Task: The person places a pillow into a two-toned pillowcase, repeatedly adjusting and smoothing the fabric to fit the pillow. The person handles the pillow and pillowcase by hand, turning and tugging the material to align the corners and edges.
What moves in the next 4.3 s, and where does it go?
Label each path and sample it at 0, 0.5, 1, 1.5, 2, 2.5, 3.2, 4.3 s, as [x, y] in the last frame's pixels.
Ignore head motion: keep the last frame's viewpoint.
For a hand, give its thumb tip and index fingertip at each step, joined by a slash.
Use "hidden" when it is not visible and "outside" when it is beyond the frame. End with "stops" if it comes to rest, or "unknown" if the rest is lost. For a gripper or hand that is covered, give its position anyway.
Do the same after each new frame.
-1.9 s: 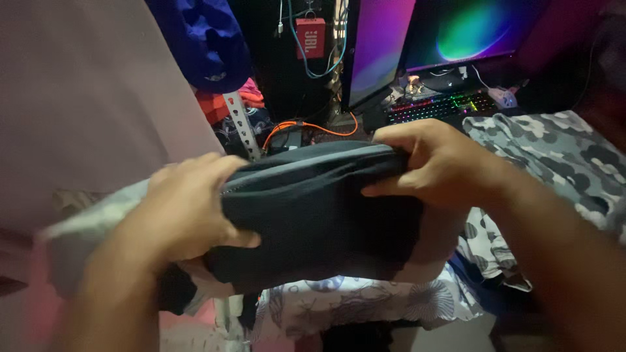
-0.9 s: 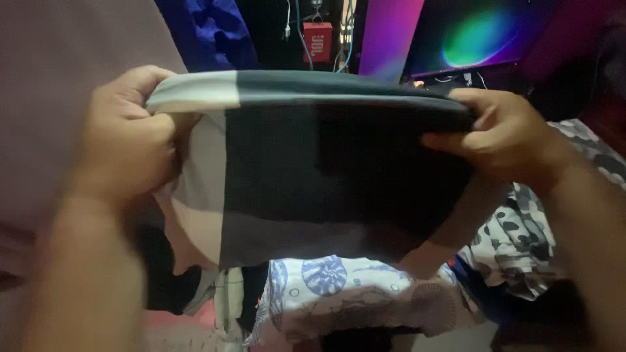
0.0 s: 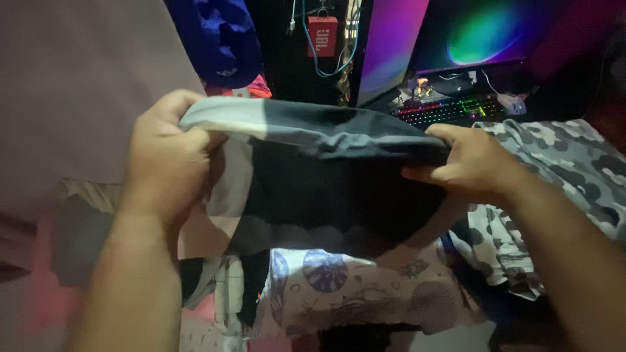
pillow in a black, gray and cream pillowcase: [313, 186] [317, 191] [343, 173] [342, 171] [348, 180] [345, 182] [350, 165] [372, 171]
left hand: [222, 124]/[228, 114] [338, 145]/[331, 108] [238, 116]/[242, 110] [235, 83]/[248, 83] [260, 106]/[262, 108] [245, 120]/[242, 114] [305, 147]/[297, 128] [230, 237]/[223, 228]
right hand: [401, 175]/[411, 158] [349, 153]/[340, 127] [425, 103]/[415, 92] [429, 93]/[424, 80] [445, 109]/[430, 99] [445, 94]/[429, 90] [471, 72]/[478, 67] [482, 66]/[474, 51]

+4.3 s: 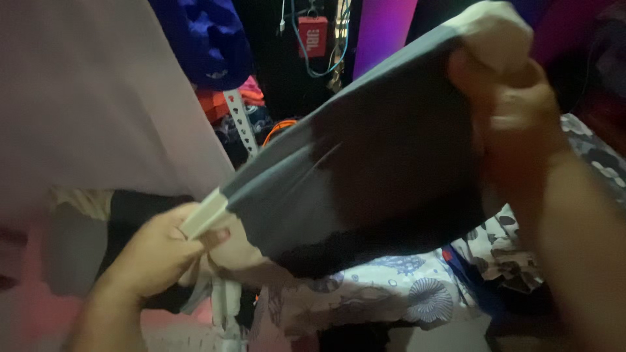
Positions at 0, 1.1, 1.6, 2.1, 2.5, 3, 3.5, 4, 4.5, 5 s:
pillow in a black, gray and cream pillowcase: [367, 171] [331, 176] [323, 171] [317, 182] [280, 199] [340, 180] [349, 181] [344, 195] [327, 202] [328, 210]
left hand: [224, 239]/[217, 230] [208, 95]/[201, 108] [150, 96]/[162, 117] [168, 78]/[177, 101] [347, 96]/[341, 105] [308, 173]/[289, 127] [232, 143]/[242, 143] [261, 108]/[267, 92] [195, 87]/[230, 127] [224, 92]/[249, 127]
right hand: [476, 66]/[467, 51] [441, 111]/[437, 108] [475, 90]/[463, 93] [453, 108]/[449, 107] [348, 170]/[343, 92] [384, 126]/[373, 102] [437, 88]/[426, 75] [431, 85]/[421, 96] [426, 106]/[410, 104] [418, 110]/[401, 116]

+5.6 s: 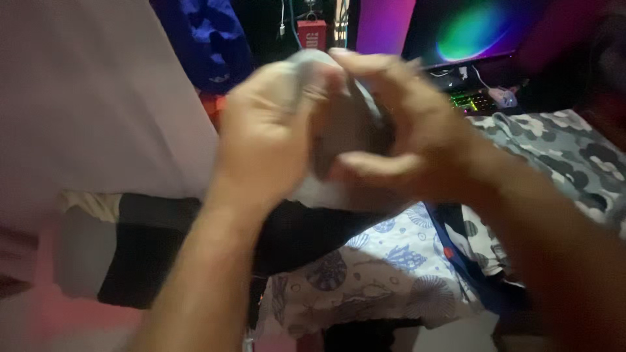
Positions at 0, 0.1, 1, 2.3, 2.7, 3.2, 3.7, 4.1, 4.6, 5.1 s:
pillow in a black, gray and cream pillowcase: [323, 196] [317, 208] [361, 180] [325, 183] [316, 168] [313, 195] [336, 151] [336, 154] [329, 187] [327, 176]
left hand: [331, 64]/[333, 81] [366, 82]/[339, 101] [243, 176]/[239, 195] [196, 104]/[205, 135] [249, 75]/[249, 118] [307, 87]/[279, 116] [226, 155]/[204, 134] [228, 136]/[247, 124] [267, 130]/[274, 128] [243, 112]/[260, 108]
right hand: [346, 167]/[353, 64] [325, 175]/[322, 87] [437, 81]/[432, 72] [460, 95]/[442, 101] [415, 101]/[467, 58] [329, 166]/[327, 151] [409, 109]/[403, 111] [422, 102]/[410, 93] [389, 100]/[377, 103] [416, 76]/[403, 72]

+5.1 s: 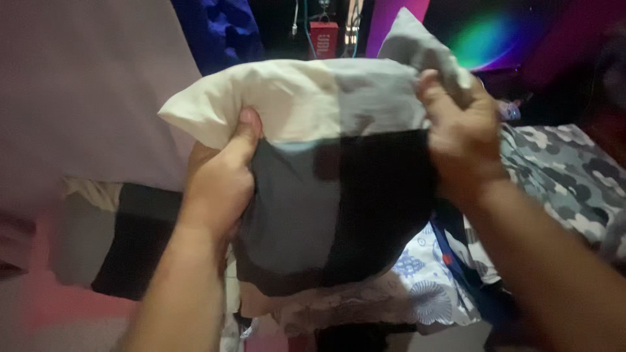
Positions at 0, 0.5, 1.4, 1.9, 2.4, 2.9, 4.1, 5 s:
pillow in a black, gray and cream pillowcase: [333, 176] [326, 178] [327, 194] [292, 189] [291, 173] [279, 173] [262, 187] [266, 196]
left hand: [252, 109]/[268, 107] [260, 107]/[274, 98] [304, 184]/[305, 163] [269, 166]/[292, 163] [229, 162]/[266, 157] [155, 139]/[218, 118] [270, 187]/[297, 177] [195, 180]/[227, 162]
right hand: [424, 78]/[410, 75] [415, 77]/[439, 62] [342, 82]/[351, 53] [329, 135]/[327, 101] [351, 120]/[349, 77] [364, 152]/[356, 136] [292, 172]/[291, 103] [343, 138]/[360, 88]

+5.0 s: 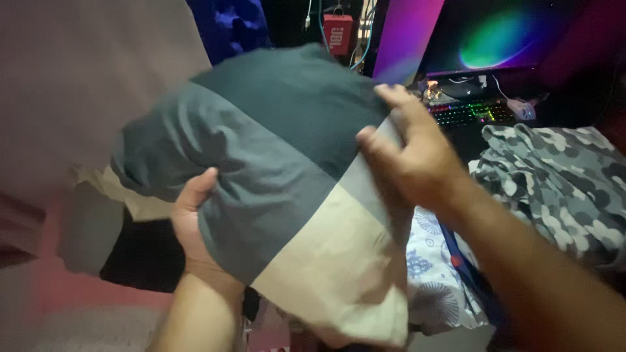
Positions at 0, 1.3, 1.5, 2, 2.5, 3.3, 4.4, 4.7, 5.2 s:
pillow in a black, gray and cream pillowcase: [279, 191] [267, 221] [262, 164] [325, 187] [323, 186] [295, 161] [322, 198] [320, 181] [328, 177]
left hand: [208, 171]/[241, 154] [268, 121]/[261, 119] [292, 132]/[271, 130] [272, 157]/[245, 150] [250, 218]/[276, 205] [299, 177]/[310, 141] [272, 226]/[302, 180] [256, 214]/[288, 169] [213, 216]/[216, 175]
right hand: [361, 134]/[380, 84] [339, 161]/[351, 107] [310, 225]/[314, 124] [383, 188]/[377, 139] [415, 175]/[401, 145] [319, 200]/[323, 127] [397, 140]/[424, 67] [415, 174]/[403, 96] [436, 114]/[426, 83]

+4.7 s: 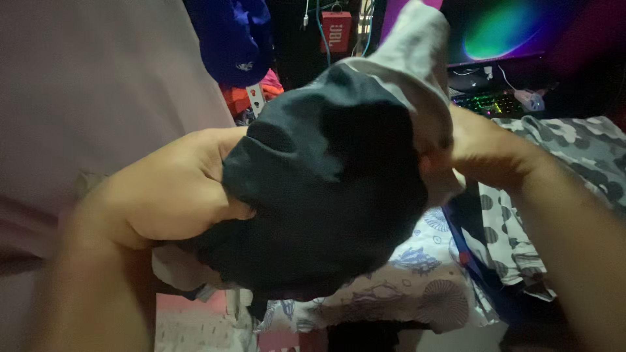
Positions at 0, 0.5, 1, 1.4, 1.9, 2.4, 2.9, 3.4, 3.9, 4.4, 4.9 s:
pillow in a black, gray and cream pillowcase: [323, 181] [330, 177] [320, 168] [316, 184] [324, 195] [285, 174] [306, 164] [312, 148] [290, 142] [289, 154] [332, 166]
left hand: [258, 216]/[289, 170] [216, 218]/[219, 176] [191, 182]/[199, 153] [148, 152]/[158, 150] [172, 157]/[187, 149] [186, 196]/[207, 189] [205, 198]/[216, 188] [296, 154]/[318, 148] [245, 149]/[280, 142] [195, 153]/[225, 128] [176, 151]/[200, 159]
right hand: [420, 172]/[407, 91] [440, 110]/[430, 77] [421, 123]/[416, 65] [428, 133]/[428, 100] [455, 133]/[445, 128] [486, 123]/[458, 119] [477, 128]/[470, 139] [362, 156]/[384, 77] [410, 132]/[391, 95] [447, 160]/[405, 183] [505, 138]/[465, 142]

